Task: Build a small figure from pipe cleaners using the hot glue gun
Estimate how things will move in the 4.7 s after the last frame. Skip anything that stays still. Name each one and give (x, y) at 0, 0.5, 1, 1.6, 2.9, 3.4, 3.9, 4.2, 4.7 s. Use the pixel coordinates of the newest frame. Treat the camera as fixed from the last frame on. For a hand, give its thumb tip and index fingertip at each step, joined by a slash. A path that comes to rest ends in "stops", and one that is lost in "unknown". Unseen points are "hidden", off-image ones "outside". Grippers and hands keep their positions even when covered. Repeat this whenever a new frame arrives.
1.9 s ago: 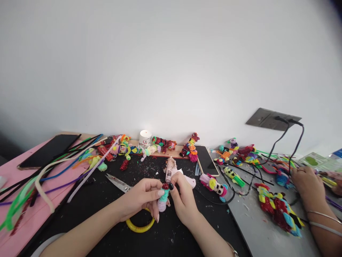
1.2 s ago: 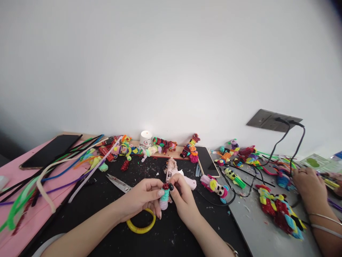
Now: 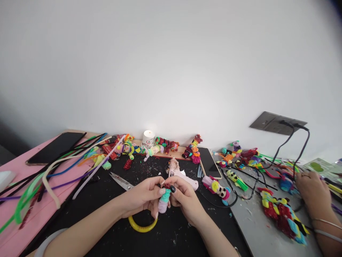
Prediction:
small lilac, teal and red pipe cleaner figure: (165, 199) (168, 198) (169, 196) (169, 197) (168, 194) (168, 193) (166, 191) (165, 196) (164, 198)

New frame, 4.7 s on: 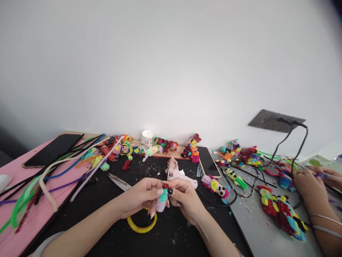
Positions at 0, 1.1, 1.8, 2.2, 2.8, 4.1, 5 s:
small lilac, teal and red pipe cleaner figure: (162, 198) (162, 202) (162, 202) (162, 202) (160, 185) (147, 171) (149, 176)
left hand: (166, 189)/(166, 196) (165, 193)/(166, 199) (165, 193)/(167, 198) (165, 193)/(165, 198) (164, 181)/(159, 182) (149, 171)/(147, 163) unknown
right hand: (169, 190)/(165, 187) (170, 193)/(167, 190) (170, 193)/(166, 190) (170, 194)/(166, 190) (167, 189)/(164, 176) (171, 181)/(166, 186) (172, 180)/(167, 186)

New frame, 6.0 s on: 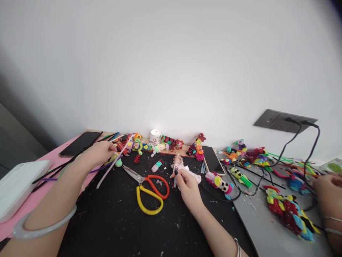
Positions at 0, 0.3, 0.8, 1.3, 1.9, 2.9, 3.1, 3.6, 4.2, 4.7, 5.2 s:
short orange pipe cleaner: hidden hidden (150, 148) (172, 176) (173, 179) (175, 179) (177, 175) stops
left hand: (114, 154)/(115, 155) (114, 145)/(114, 150) (144, 144)/(144, 139) (169, 171)/(165, 171) (165, 169)/(162, 178) (163, 176)/(161, 183) (164, 175)/(160, 183) (168, 173)/(163, 187) (170, 175)/(166, 187) stops
right hand: (176, 173)/(172, 179) (176, 173)/(172, 178) (171, 179)/(170, 175) stops

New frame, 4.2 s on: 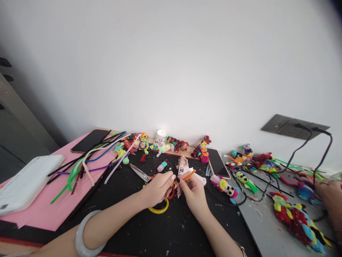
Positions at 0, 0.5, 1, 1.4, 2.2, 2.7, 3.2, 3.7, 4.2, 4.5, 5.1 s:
short orange pipe cleaner: (185, 178) (184, 176) (185, 178) (186, 176) (186, 175) (182, 173) (163, 172) (167, 176) stops
pale pink hot glue gun: (186, 170) (186, 170) (186, 170) (186, 170) (186, 170) (186, 170) (186, 170) (192, 164) (189, 168) stops
left hand: (176, 176)/(172, 187) (175, 176)/(172, 189) (175, 175)/(172, 187) (175, 178)/(176, 181) (175, 177)/(175, 181) (172, 168)/(173, 173) (165, 159)/(164, 165) (169, 166)/(170, 163) (169, 167)/(167, 168) stops
right hand: (178, 178)/(178, 181) (177, 177)/(178, 180) (178, 177)/(179, 180) (183, 173)/(182, 179) (181, 175)/(181, 179) (180, 177)/(179, 174) (193, 177)/(190, 166) (190, 172)/(188, 165) (185, 174)/(183, 167) stops

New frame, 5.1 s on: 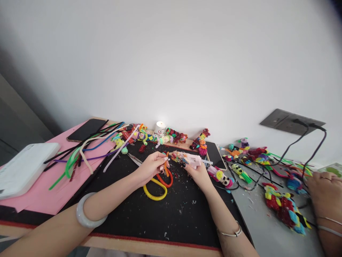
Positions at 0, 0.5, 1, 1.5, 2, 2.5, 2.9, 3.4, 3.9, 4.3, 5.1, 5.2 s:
short orange pipe cleaner: (166, 165) (166, 165) (166, 165) (167, 169) (169, 176) (169, 175) (172, 168) (168, 167) (169, 169) (168, 168) stops
left hand: (169, 158)/(166, 158) (170, 158)/(166, 159) (170, 158)/(167, 159) (173, 160)/(170, 162) (177, 169)/(175, 171) (176, 168)/(175, 169) (179, 170)/(175, 172) (174, 167)/(170, 175) (174, 168)/(170, 176) (174, 166)/(171, 176) (177, 165)/(170, 175) (177, 165)/(170, 175)
right hand: (184, 165)/(182, 159) (183, 164)/(182, 159) (186, 162)/(184, 155) (191, 161)/(189, 152) (180, 167)/(175, 165) (180, 166)/(177, 167) (183, 163)/(181, 166) (180, 167)/(178, 169) (180, 169)/(178, 171) stops

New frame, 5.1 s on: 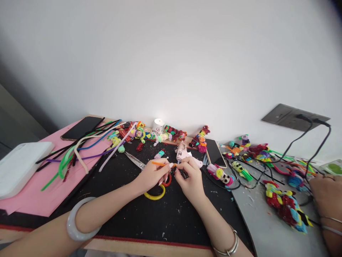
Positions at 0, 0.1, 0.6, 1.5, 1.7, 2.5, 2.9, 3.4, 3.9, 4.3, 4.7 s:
left hand: (175, 163)/(168, 174) (175, 164)/(168, 174) (175, 165)/(168, 174) (172, 164)/(169, 173) (172, 163)/(170, 173) (172, 159)/(170, 169) (173, 161)/(169, 172) (174, 164)/(166, 173) (174, 166)/(165, 174) (173, 161)/(168, 171) (176, 167)/(174, 178)
right hand: (179, 168)/(176, 172) (178, 168)/(175, 172) (178, 168)/(175, 172) (177, 168)/(175, 173) (176, 169)/(174, 174) (177, 165)/(174, 169) (176, 168)/(175, 175) (174, 171)/(173, 179) (173, 173)/(172, 181) (180, 162)/(177, 173) (178, 164)/(177, 177)

